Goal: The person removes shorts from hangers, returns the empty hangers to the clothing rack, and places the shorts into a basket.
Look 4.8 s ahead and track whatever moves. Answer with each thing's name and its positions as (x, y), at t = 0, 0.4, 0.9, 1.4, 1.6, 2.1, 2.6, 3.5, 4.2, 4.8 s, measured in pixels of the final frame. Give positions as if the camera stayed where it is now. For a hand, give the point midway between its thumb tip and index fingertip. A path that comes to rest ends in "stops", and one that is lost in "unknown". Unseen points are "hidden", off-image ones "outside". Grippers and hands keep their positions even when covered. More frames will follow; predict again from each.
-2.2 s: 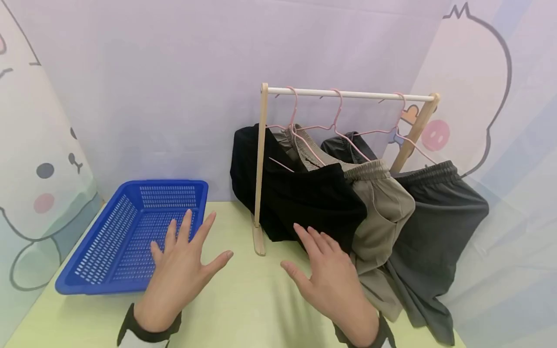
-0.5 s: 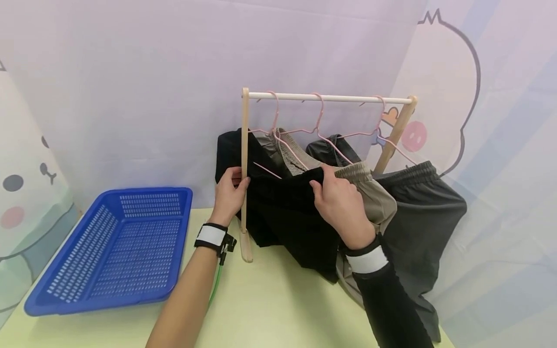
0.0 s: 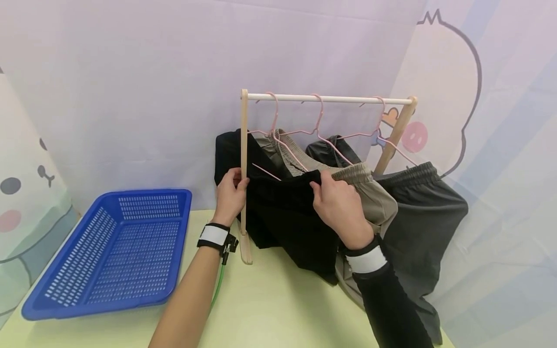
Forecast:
black garment: (283, 209) (283, 209) (290, 205) (296, 209) (299, 211) (313, 217) (330, 232) (336, 267) (323, 275) (295, 280)
pink wire hanger: (276, 152) (275, 152) (282, 144) (292, 148) (299, 151) (324, 163) (352, 183) (355, 214) (328, 224) (289, 227)
left hand: (250, 174) (250, 174) (250, 174) (250, 174) (250, 174) (251, 174) (250, 174) (247, 171) (246, 195) (228, 227)
right hand: (321, 186) (322, 182) (333, 179) (350, 186) (357, 192) (383, 209) (425, 235) (437, 250) (404, 247) (361, 240)

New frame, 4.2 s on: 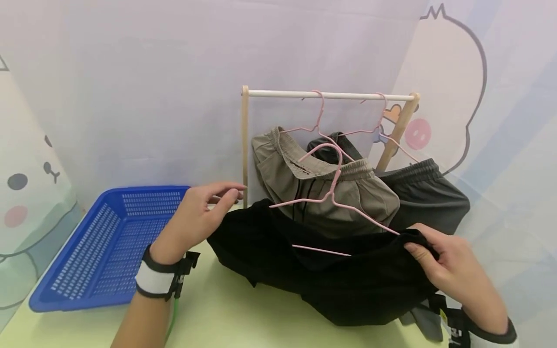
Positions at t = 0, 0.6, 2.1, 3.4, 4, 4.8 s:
black garment: (322, 271) (295, 276) (280, 271) (261, 277) (260, 274) (252, 271)
pink wire hanger: (328, 220) (289, 223) (271, 219) (244, 233) (239, 232) (229, 224)
left hand: (247, 191) (228, 224) (219, 220) (232, 221) (228, 219) (215, 214)
right hand: (404, 244) (361, 237) (335, 222) (314, 230) (332, 226) (349, 239)

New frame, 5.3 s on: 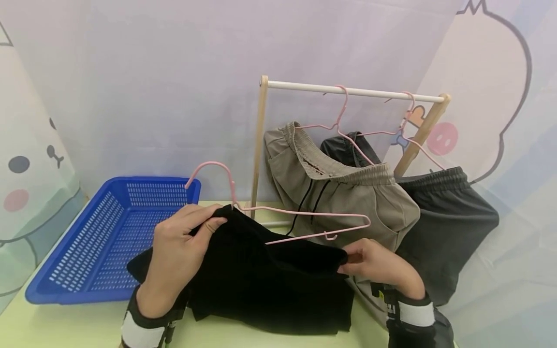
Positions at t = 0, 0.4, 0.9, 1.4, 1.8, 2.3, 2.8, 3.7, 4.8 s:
black garment: (257, 277) (256, 277) (256, 280) (258, 280) (259, 281) (260, 280) (263, 283) (267, 283) (269, 284)
pink wire hanger: (242, 225) (244, 227) (245, 230) (251, 233) (256, 236) (258, 238) (268, 238) (342, 222) (400, 225)
left hand: (229, 214) (230, 216) (233, 218) (238, 220) (244, 224) (246, 225) (250, 226) stops
right hand: (348, 269) (337, 266) (374, 235) (336, 221) (317, 229) (320, 234) (330, 233) (405, 223) (464, 234)

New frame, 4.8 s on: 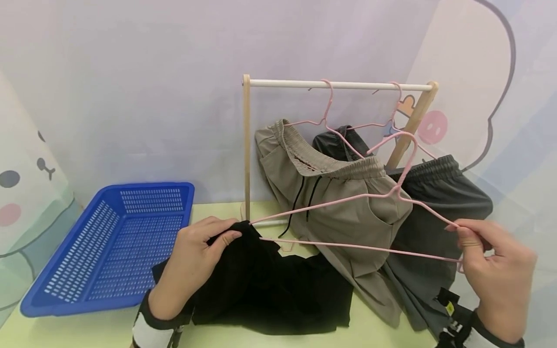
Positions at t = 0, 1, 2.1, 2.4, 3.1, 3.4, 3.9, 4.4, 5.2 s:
black garment: (259, 284) (273, 293) (276, 304) stops
pink wire hanger: (389, 218) (388, 193) (378, 189) (364, 186) (357, 182) (344, 171) (320, 138) (293, 148) (292, 150)
left hand: (244, 228) (281, 252) (242, 183) (242, 154) (257, 158) stops
right hand: (456, 224) (455, 213) (449, 212) (427, 210) (418, 209) (407, 196) (376, 149) (342, 156) (336, 163)

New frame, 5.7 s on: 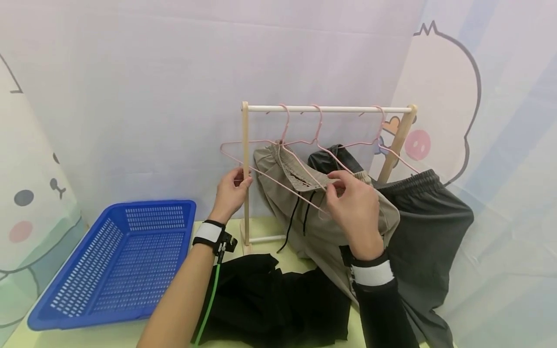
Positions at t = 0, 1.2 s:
left hand: (256, 175) (212, 183)
right hand: (333, 180) (311, 213)

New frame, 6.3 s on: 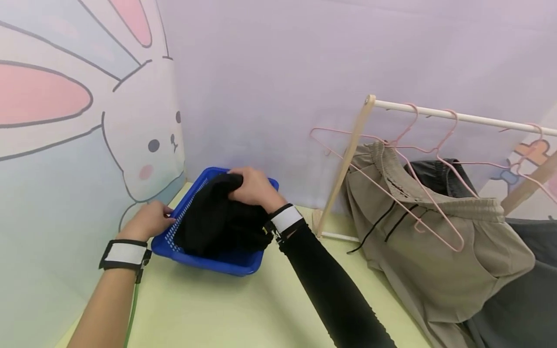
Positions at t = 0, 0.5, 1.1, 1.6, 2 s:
black garment: (219, 220) (211, 230) (209, 236) (209, 236) (215, 234)
right hand: (230, 187) (215, 203) (213, 212) (209, 207) (216, 189)

